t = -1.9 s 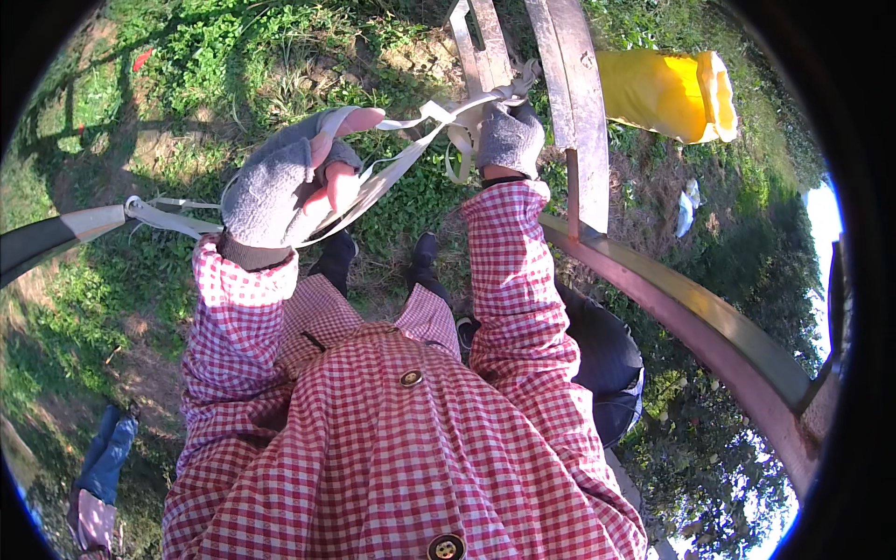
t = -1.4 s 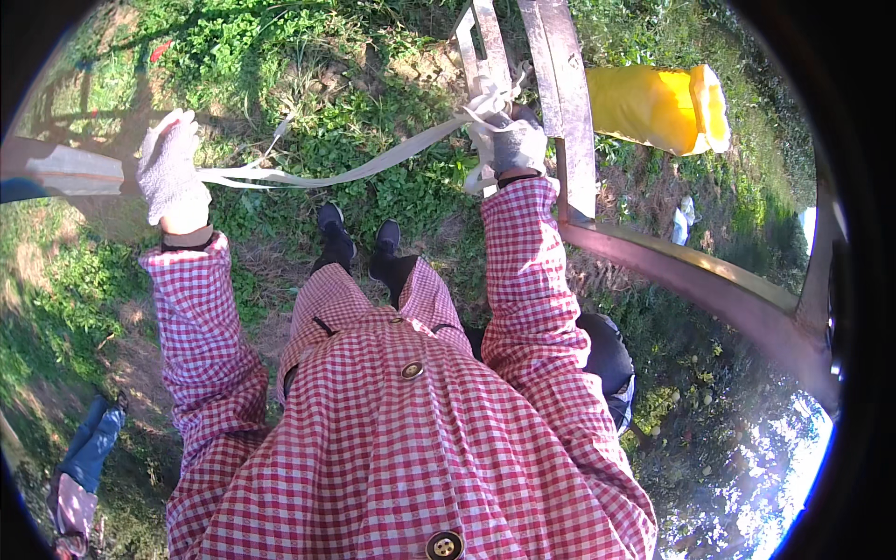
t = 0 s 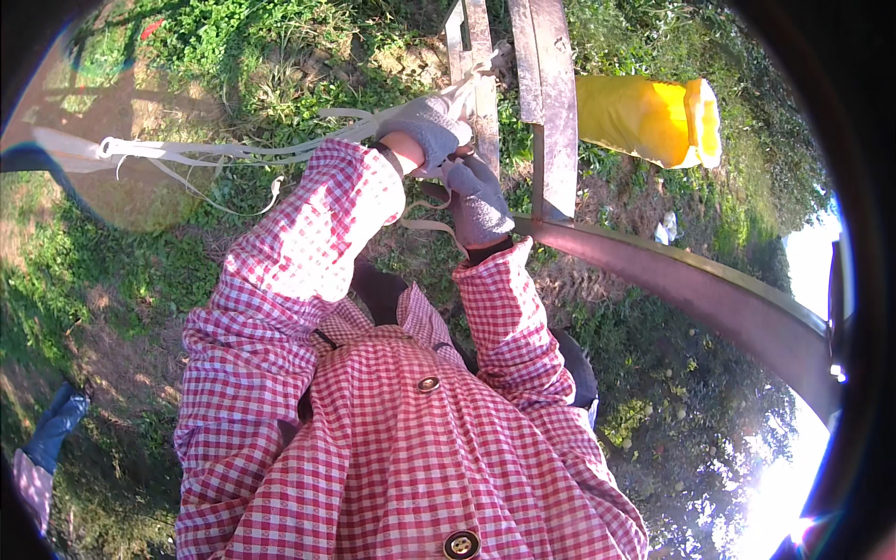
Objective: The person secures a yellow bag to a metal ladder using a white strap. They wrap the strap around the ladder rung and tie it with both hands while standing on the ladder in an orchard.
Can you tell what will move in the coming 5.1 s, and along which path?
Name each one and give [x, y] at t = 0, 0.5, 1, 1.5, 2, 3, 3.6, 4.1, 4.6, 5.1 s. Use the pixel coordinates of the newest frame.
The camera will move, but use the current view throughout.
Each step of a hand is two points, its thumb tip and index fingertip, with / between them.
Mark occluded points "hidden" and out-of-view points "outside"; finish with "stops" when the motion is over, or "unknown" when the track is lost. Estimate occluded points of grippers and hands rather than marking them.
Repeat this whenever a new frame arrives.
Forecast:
white strap: [367, 126] [400, 125] [468, 176] [479, 147] [479, 128] [475, 102] [472, 89] [481, 116] [471, 84] [469, 108]
left hand: [468, 129]/[467, 115] [450, 176]/[431, 162] [512, 76]/[492, 75] [522, 81]/[513, 72] [539, 70]/[548, 64] [473, 61]/[468, 57] [470, 72]/[466, 64] [494, 61]/[494, 56] [462, 47]/[464, 39] [476, 75]/[465, 66]
right hand: [456, 166]/[449, 151] [492, 91]/[479, 91] [503, 103]/[488, 103] [526, 114]/[509, 103] [528, 88]/[524, 86] [509, 63]/[501, 42] [488, 56]/[483, 49] [512, 75]/[499, 62] [477, 52]/[489, 43] [473, 52]/[480, 50]

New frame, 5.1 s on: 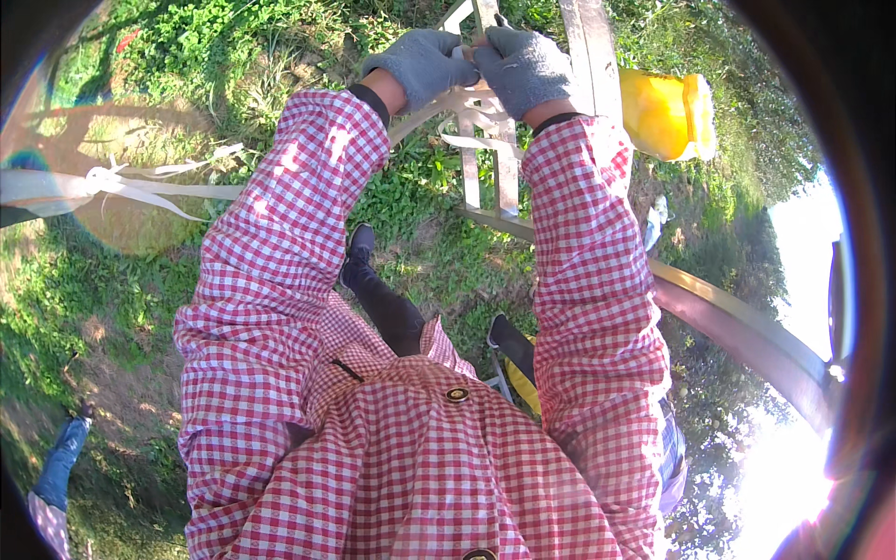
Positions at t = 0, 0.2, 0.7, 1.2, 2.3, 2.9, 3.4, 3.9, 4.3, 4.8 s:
white strap: [469, 106] [461, 93] [457, 103] [448, 48] [420, 87] [404, 125] [368, 135] [308, 141] [349, 158] [344, 140]
left hand: [475, 73]/[463, 63] [465, 60]/[460, 54] [469, 66]/[479, 58] [432, 14]/[427, 16] [386, 73]/[386, 57] [352, 124]/[354, 127] [330, 119]/[331, 117] [269, 133]/[277, 124] [278, 230]/[286, 208] [271, 217]/[288, 182]
right hand: [473, 49]/[479, 47] [492, 80]/[500, 63] [500, 94]/[513, 78] [512, 85]/[513, 66] [485, 101]/[493, 100] [460, 141]/[453, 134] [368, 138]/[360, 123] [292, 200]/[274, 156] [308, 199]/[304, 187] [317, 174]/[313, 174]

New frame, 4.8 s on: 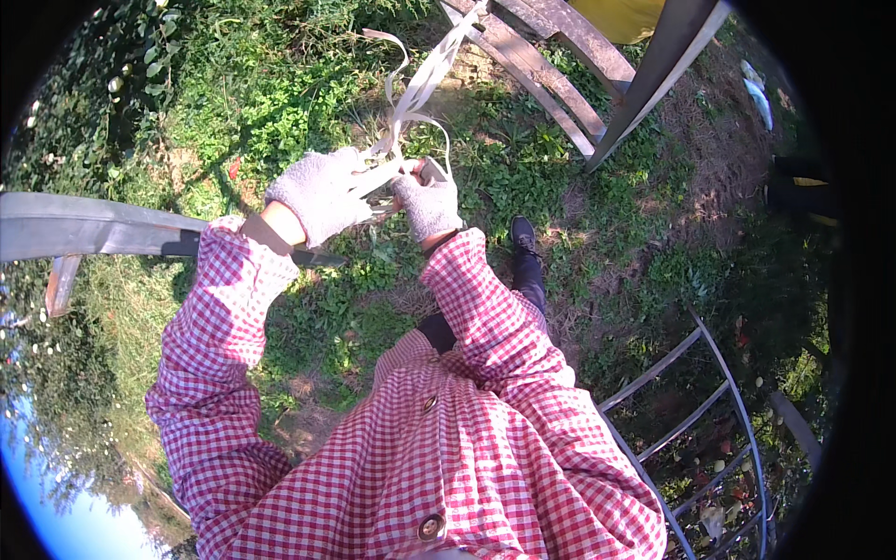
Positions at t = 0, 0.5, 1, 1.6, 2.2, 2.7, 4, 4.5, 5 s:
white strap: [392, 137] [358, 192] [415, 179] [476, 94] [473, 85] [474, 94] [464, 69] [465, 71] [470, 83]
left hand: [365, 198]/[367, 175] [309, 247]/[322, 253] [392, 213]/[399, 219] [315, 161]/[320, 150] [482, 17]/[486, 24] [485, 25]/[485, 26] [474, 19]/[481, 15] [479, 21]/[481, 20] [481, 30]/[482, 24]
right hand: [397, 169]/[397, 172] [425, 158]/[427, 164] [466, 123]/[484, 115] [514, 54]/[508, 61] [477, 58]/[489, 55] [481, 43]/[493, 40] [484, 22]/[485, 19] [494, 29]/[492, 29] [493, 36]/[494, 33]

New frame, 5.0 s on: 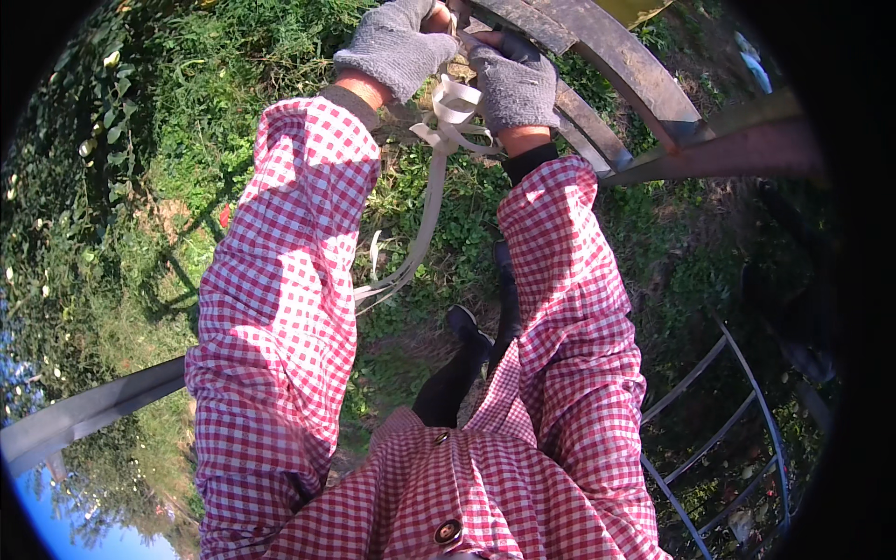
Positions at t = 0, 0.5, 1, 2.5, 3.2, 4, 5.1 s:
white strap: [448, 123] [451, 105] [448, 101] [418, 95] [406, 88] [385, 100] [426, 127]
left hand: [451, 42]/[451, 34] [448, 31]/[461, 21] [439, 28]/[447, 21] [432, 45]/[437, 39] [403, 54]/[395, 52] [353, 59]/[354, 39] [415, 98]/[413, 88]
right hand: [471, 48]/[472, 42] [463, 52]/[458, 38] [479, 61]/[475, 53] [472, 66]/[448, 52] [415, 55]/[408, 33] [413, 5]/outside [398, 134]/[425, 121]

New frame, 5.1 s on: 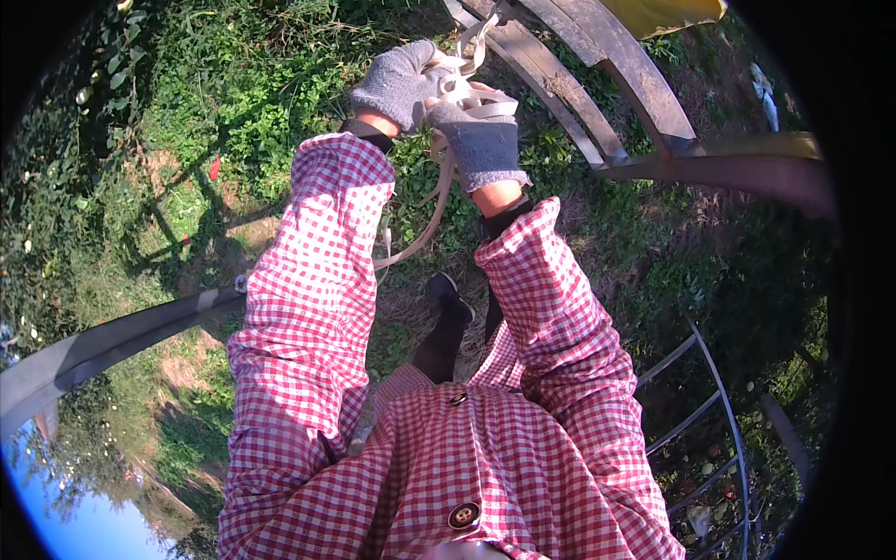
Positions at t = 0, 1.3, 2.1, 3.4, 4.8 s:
white strap: [451, 98] [440, 118] [460, 85] [445, 83] [499, 127]
left hand: [442, 71]/[441, 62] [419, 55]/[448, 59] [459, 55]/[464, 46] [435, 52]/[440, 43] [474, 54]/[471, 57]
right hand: [429, 100]/[450, 93] [491, 133]/[461, 120] [440, 95]/[439, 68] [470, 55]/[470, 40] [528, 104]/[502, 92]

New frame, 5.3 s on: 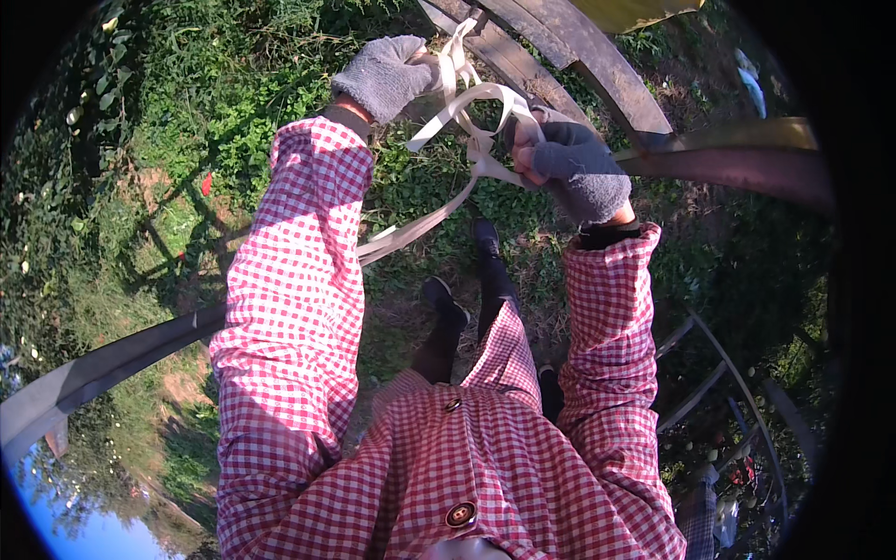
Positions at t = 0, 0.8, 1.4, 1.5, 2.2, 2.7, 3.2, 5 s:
white strap: [476, 140] [388, 89] [377, 85] [376, 131] [348, 172] [368, 224] [369, 200] [440, 255]
left hand: [432, 68]/[425, 70] [359, 95]/[363, 96] [404, 178]/[398, 154] [403, 192]/[412, 182] [274, 232]/[279, 233] [341, 253]/[342, 218] [313, 196]/[316, 203] [361, 253]/[366, 259]
right hand: [530, 143]/[508, 128] [388, 96]/[379, 88] [325, 144]/[331, 141] [351, 220]/[347, 203] [379, 264]/[346, 251] [367, 220]/[358, 213] [368, 255]/[365, 237] [617, 222]/[621, 213]

